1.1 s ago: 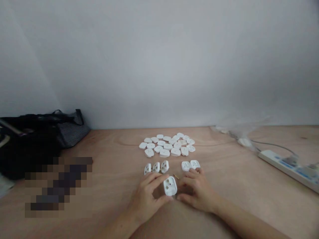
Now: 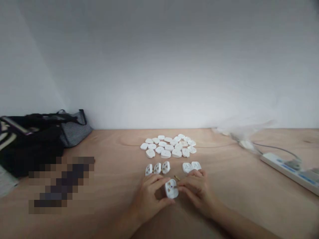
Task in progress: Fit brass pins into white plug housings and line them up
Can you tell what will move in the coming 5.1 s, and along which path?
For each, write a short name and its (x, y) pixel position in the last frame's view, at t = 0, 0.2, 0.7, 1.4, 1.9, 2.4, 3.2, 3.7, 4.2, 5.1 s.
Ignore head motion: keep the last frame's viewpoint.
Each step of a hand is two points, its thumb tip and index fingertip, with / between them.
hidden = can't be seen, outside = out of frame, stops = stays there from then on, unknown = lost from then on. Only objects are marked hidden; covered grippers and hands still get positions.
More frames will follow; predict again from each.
white plug housing: (171, 189) (171, 189) (172, 191) (180, 171) (173, 166) stops
white plug housing: (187, 167) (187, 167) (187, 167) (187, 167) (187, 167) (186, 169) (180, 190) (178, 193) (178, 196) (182, 188)
brass pin: hidden hidden hidden hidden hidden (173, 185) (171, 185) (173, 192) hidden hidden
left hand: (173, 202)/(172, 180) (174, 202)/(172, 181) (175, 202)/(173, 181) (173, 204)/(174, 189) (171, 205)/(178, 187) (167, 189)/(176, 186) (166, 187)/(170, 188) (170, 194)/(176, 195) (173, 196)/(178, 197) (168, 190)/(171, 194)
right hand: (180, 188)/(177, 188) (179, 189)/(176, 190) (176, 204)/(174, 173) (179, 178)/(178, 165) (178, 169)/(176, 159) (184, 173)/(184, 165) (181, 205)/(178, 183) (177, 207)/(176, 187) (176, 209)/(175, 188) (181, 199)/(181, 183)

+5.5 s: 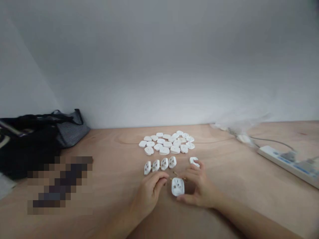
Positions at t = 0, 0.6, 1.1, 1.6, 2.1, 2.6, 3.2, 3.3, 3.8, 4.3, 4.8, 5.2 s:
white plug housing: (178, 187) (174, 193) (174, 192) (172, 191) (171, 190) (171, 190) (171, 189) (171, 190) (171, 190) (170, 190) (172, 190) (180, 175)
brass pin: (168, 179) (173, 188) hidden hidden hidden hidden hidden hidden hidden hidden hidden hidden
brass pin: hidden hidden hidden hidden (185, 178) (179, 180) (174, 189) (174, 189) hidden hidden hidden hidden
left hand: (164, 179)/(168, 179) (172, 186)/(172, 188) (170, 189)/(171, 179) (174, 203)/(174, 182) (172, 202)/(173, 182) (172, 202)/(172, 183) (175, 202)/(172, 183) (175, 203)/(172, 183) (176, 203)/(173, 185) (175, 202)/(172, 184) (176, 204)/(172, 182) (175, 200)/(171, 183)
right hand: (178, 202)/(177, 181) (173, 209)/(172, 186) (173, 207)/(172, 183) (175, 212)/(170, 178) (185, 179)/(185, 176) (182, 180)/(180, 182) (177, 187)/(175, 190) (178, 187)/(175, 191) (180, 188)/(176, 194) (177, 197)/(174, 194) (175, 212)/(171, 181) (181, 183)/(181, 170)

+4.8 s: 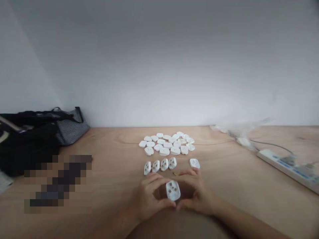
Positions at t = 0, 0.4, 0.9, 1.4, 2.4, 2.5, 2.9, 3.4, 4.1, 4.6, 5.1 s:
white plug housing: (173, 191) (181, 176) (181, 163) stops
white plug housing: (195, 163) (195, 163) (194, 164) (194, 164) (180, 189) (181, 190) (181, 191) (180, 186) (179, 189) (181, 183) (180, 185)
left hand: (176, 206)/(172, 183) (175, 202)/(171, 184) (179, 209)/(181, 179) (179, 211)/(182, 180) (171, 188)/(176, 183) (171, 188)/(175, 187) (171, 187)/(172, 187) (168, 183)/(171, 188) (174, 189)/(175, 191) (170, 191)/(173, 189) (166, 182)/(169, 186)
right hand: (176, 213)/(172, 181) (182, 184)/(182, 171) (181, 168)/(179, 156) (194, 170)/(191, 161) (182, 206)/(175, 182) (182, 207)/(175, 185) (185, 208)/(178, 184) (182, 200)/(177, 183) (178, 204)/(175, 186) (182, 196)/(179, 180) (181, 199)/(178, 182)

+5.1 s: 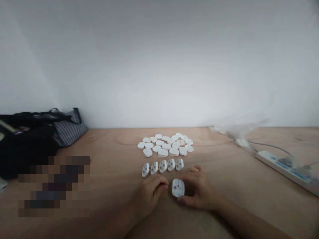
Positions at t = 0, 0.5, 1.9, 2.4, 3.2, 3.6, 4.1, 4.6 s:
white plug housing: (178, 188) (175, 195) (173, 191) (166, 179) (169, 191) (168, 187) (169, 189) (171, 192)
brass pin: (168, 184) (174, 188) hidden hidden hidden hidden hidden hidden
brass pin: hidden hidden hidden hidden (180, 185) (178, 185) (173, 188) (174, 193)
left hand: (165, 184)/(168, 188) (170, 186)/(172, 188) (174, 212)/(173, 182) (167, 189)/(165, 172) (170, 204)/(170, 183) (169, 199)/(169, 180) (172, 200)/(171, 182) (176, 206)/(173, 187)
right hand: (179, 202)/(176, 184) (175, 211)/(171, 188) (175, 208)/(170, 184) (174, 206)/(168, 187) (182, 184)/(182, 187) (179, 185)/(178, 188) (174, 190)/(177, 191) (174, 194)/(172, 189)

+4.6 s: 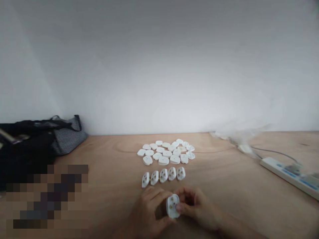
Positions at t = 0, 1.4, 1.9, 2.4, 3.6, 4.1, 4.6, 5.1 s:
white plug housing: (173, 206) (194, 168) (190, 173) stops
white plug housing: (146, 180) (146, 180) (146, 180) (146, 180) (162, 202) (175, 204) (170, 200) (146, 187)
left hand: (179, 223)/(175, 200) (174, 227)/(180, 200) (173, 228)/(180, 201) (168, 234)/(174, 202) (163, 207)/(162, 187) (175, 214)/(174, 193) (168, 204)/(164, 186) (149, 192)/(150, 176)
right hand: (177, 209)/(173, 202) (194, 173)/(193, 163) (193, 181)/(192, 168) (183, 228)/(170, 198) (186, 231)/(172, 201) (188, 221)/(175, 191) (187, 221)/(175, 194) (187, 223)/(176, 195)

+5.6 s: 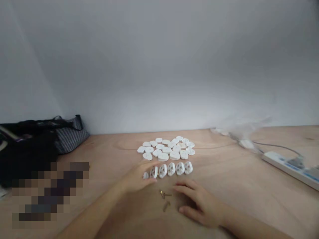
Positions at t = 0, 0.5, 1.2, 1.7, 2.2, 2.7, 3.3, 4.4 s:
white plug housing: (154, 173) (175, 192) (155, 174) (155, 176) stops
white plug housing: (163, 171) (163, 171) (163, 171) (163, 171) (160, 186) (160, 199) (160, 197) (163, 172)
left hand: (155, 179)/(161, 163) (175, 200)/(173, 187) (156, 180)/(157, 166) (160, 182)/(160, 159) (162, 194)/(164, 176) (162, 211)/(163, 195) (162, 208)/(163, 193) (169, 180)/(169, 166)
right hand: (184, 215)/(173, 190) (188, 201)/(178, 182) (187, 204)/(176, 185) (187, 204)/(176, 188) (188, 206)/(177, 190) (187, 205)/(176, 191) (187, 205)/(177, 195) (187, 204)/(179, 197)

